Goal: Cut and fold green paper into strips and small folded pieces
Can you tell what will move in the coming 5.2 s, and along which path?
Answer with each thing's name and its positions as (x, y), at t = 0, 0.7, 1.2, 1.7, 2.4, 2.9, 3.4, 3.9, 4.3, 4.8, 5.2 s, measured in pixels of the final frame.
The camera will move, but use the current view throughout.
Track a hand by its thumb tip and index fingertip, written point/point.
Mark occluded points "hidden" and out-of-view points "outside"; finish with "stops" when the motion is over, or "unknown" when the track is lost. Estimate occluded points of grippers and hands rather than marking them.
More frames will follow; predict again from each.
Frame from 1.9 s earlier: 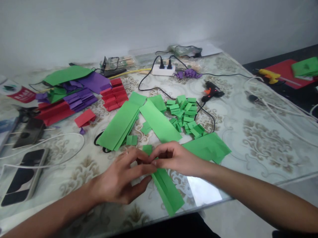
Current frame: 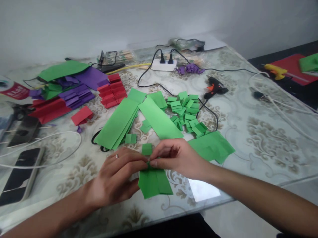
folded green paper strip: (155, 180) (158, 195) (160, 199) (158, 188) (162, 190) (165, 186) (164, 183) (157, 177) (158, 180) (159, 185) (157, 185)
left hand: (147, 176)/(149, 168) (144, 179)/(151, 170) (144, 176)/(151, 165) (143, 175)/(151, 164) (145, 172)/(152, 161) (145, 171)/(150, 162) (146, 171)/(149, 163) (145, 169)/(147, 160) (145, 170)/(147, 162) (146, 165)/(147, 160) (148, 162)/(149, 165)
right hand: (149, 168)/(152, 160) (150, 167)/(153, 164) (153, 167)/(153, 164) (151, 167)/(153, 161) (151, 167)/(155, 159) (151, 167)/(156, 156) (149, 167)/(152, 158) (155, 161)/(150, 159) (152, 166)/(151, 161) (152, 159)/(153, 161) (153, 160)/(152, 162)

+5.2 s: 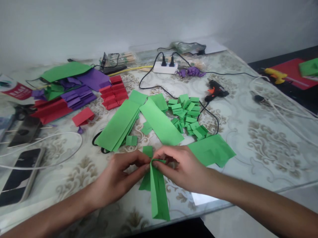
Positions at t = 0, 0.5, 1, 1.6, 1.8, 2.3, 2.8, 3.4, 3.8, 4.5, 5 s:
folded green paper strip: (158, 188) (158, 181) (155, 183) (153, 192) (154, 191) (154, 191) (157, 192) (158, 188) (157, 184) stops
left hand: (149, 165)/(150, 168) (148, 166)/(149, 171) (151, 160)/(144, 174) (150, 165)/(144, 179) (149, 166)/(146, 178) (149, 165)/(149, 175) (148, 169)/(149, 176) (147, 169)/(148, 176) (147, 169)/(146, 177) stops
right hand: (154, 163)/(153, 164) (154, 164)/(155, 166) (152, 166)/(152, 167) (151, 172)/(155, 176) (150, 170)/(153, 173) (148, 174)/(156, 168) (148, 172)/(155, 169) (148, 171)/(153, 169) stops

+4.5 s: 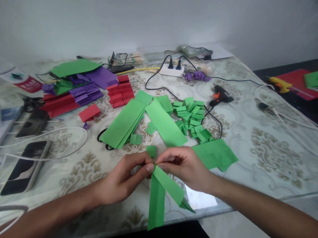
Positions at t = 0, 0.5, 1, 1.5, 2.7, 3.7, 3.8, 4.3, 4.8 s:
folded green paper strip: (161, 184) (162, 184) (162, 185) (158, 178) (156, 181) (153, 188) (154, 187) (158, 183) (159, 183)
left hand: (153, 165)/(148, 176) (154, 166)/(148, 177) (153, 164)/(149, 176) (150, 162)/(150, 162) (152, 175)/(152, 170) unknown
right hand: (155, 169)/(156, 168) (154, 169)/(157, 168) (154, 169)/(156, 166) (155, 163)/(158, 159) (161, 168)/(156, 171) (162, 192)/(152, 185) (163, 186)/(152, 181) (159, 190)/(162, 183) (169, 180)/(166, 180)

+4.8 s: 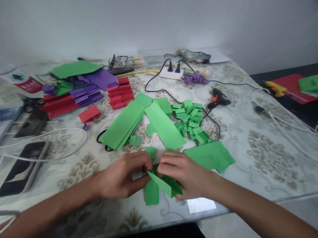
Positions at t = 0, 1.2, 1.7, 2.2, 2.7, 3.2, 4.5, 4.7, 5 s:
folded green paper strip: (158, 184) (156, 170) (158, 177) (161, 181) (164, 184) (165, 188) (169, 190) (170, 192) (169, 194)
left hand: (148, 175)/(151, 175) (144, 162)/(153, 157) unknown
right hand: (168, 181)/(164, 181) (171, 182)/(153, 161) (155, 164)/(155, 163) (161, 165)/(162, 166) (161, 166)/(163, 168) (160, 170)/(161, 172) (159, 172)/(161, 174) (159, 176)/(159, 175) (156, 179)/(158, 177)

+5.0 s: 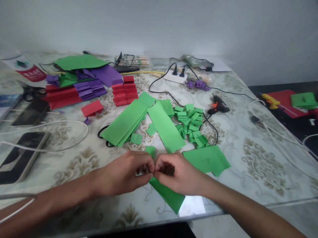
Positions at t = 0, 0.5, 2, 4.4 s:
folded green paper strip: (167, 193) (164, 182) (164, 184) (165, 187)
left hand: (151, 174)/(151, 175) (151, 166)/(150, 167) (150, 166)/(154, 166) (151, 161)/(156, 164)
right hand: (155, 177)/(157, 176) (156, 162)/(154, 160) (155, 164)/(153, 159) (155, 160)/(155, 159)

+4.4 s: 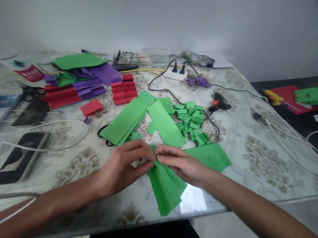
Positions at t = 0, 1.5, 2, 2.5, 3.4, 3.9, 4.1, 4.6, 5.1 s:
folded green paper strip: (165, 185) (155, 179) (157, 181) (156, 186) (153, 188) (166, 189) (168, 191) (168, 184) (172, 190)
left hand: (151, 160)/(156, 162) (150, 156)/(154, 156) (150, 158)/(151, 158) (151, 162)/(151, 164) (152, 167)/(152, 170) (142, 176)/(158, 167) (144, 179)/(160, 165) (148, 171)/(156, 163) (148, 175)/(153, 167)

